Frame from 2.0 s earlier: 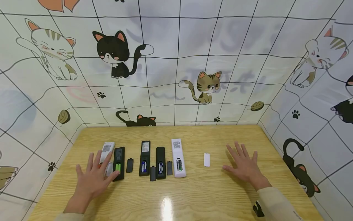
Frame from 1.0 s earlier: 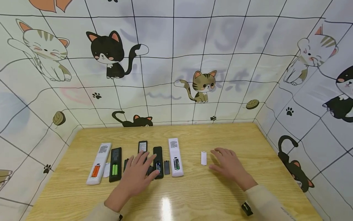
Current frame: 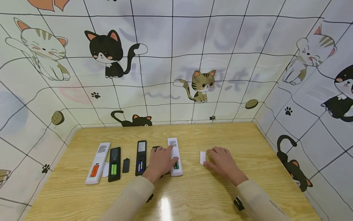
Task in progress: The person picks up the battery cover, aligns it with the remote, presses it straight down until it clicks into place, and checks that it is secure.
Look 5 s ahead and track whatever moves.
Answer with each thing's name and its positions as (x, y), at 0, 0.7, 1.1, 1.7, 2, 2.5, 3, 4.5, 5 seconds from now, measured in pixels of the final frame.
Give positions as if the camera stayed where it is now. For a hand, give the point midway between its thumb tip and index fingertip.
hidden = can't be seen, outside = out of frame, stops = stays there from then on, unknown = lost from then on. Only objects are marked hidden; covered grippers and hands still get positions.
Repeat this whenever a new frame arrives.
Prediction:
white remote control: (175, 157) (175, 157) (175, 157) (176, 156) (176, 156) (176, 156) (176, 153) (185, 153) (188, 153)
white battery cover: (203, 158) (203, 158) (203, 158) (203, 158) (203, 158) (203, 157) (203, 157) (198, 160) (193, 162)
left hand: (177, 152) (178, 149) (179, 149) (178, 148) (179, 150) (178, 150) (178, 145) (185, 145) (188, 143)
right hand: (208, 158) (206, 156) (205, 157) (204, 157) (204, 156) (204, 156) (204, 156) (200, 156) (194, 159)

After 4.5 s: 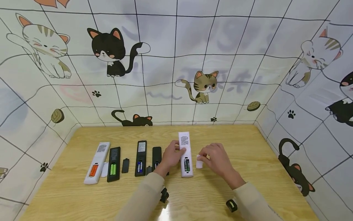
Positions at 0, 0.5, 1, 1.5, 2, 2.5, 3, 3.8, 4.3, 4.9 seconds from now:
white battery cover: (199, 161) (194, 164) (191, 165) stops
right hand: (201, 158) (195, 161) (192, 162) (191, 163) (192, 161) (193, 161) (193, 161) (194, 156) (193, 158) (193, 160)

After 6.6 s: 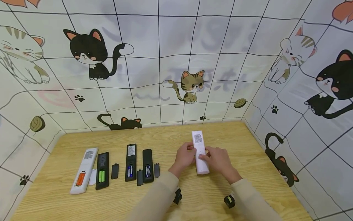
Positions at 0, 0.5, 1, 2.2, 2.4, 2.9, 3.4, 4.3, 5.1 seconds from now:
white remote control: (200, 152) (207, 151) stops
left hand: (197, 147) (203, 146) (205, 148) (184, 146) (172, 145) (149, 150) (149, 152) (150, 153) (149, 156)
right hand: (204, 154) (211, 154) (212, 154) (206, 151) (200, 154) (177, 163) (164, 167) (160, 168) (157, 168)

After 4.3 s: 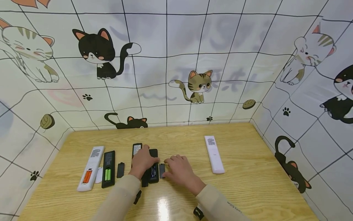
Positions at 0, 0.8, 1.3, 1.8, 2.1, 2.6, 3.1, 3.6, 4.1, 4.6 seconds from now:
short black remote control: (154, 166) (152, 165) (153, 166) (152, 163) (152, 162) (154, 160) (163, 156) (178, 156) stops
black battery cover: (162, 171) (161, 170) (162, 170) (163, 170) (163, 170) (166, 171) (177, 164) (181, 163) (180, 165) (180, 166)
left hand: (155, 153) (155, 156) (156, 156) (154, 151) (154, 149) (157, 146) (163, 142) (179, 143) stops
right hand: (165, 169) (162, 169) (163, 169) (163, 169) (163, 169) (166, 167) (177, 160) (182, 159) (181, 163) (181, 163)

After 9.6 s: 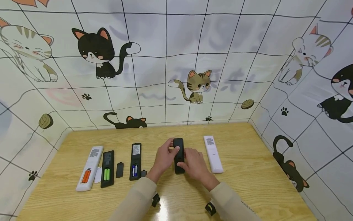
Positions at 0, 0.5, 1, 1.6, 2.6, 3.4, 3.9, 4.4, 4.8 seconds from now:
short black remote control: (179, 156) (180, 156) (181, 157) (191, 158) (194, 159) stops
left hand: (180, 142) (180, 142) (181, 143) (190, 144) (193, 148) (194, 150) (194, 152) (194, 154) (180, 152)
right hand: (182, 159) (183, 160) (184, 159) (197, 158) (205, 157) (205, 158) (203, 158) (203, 158) (196, 160)

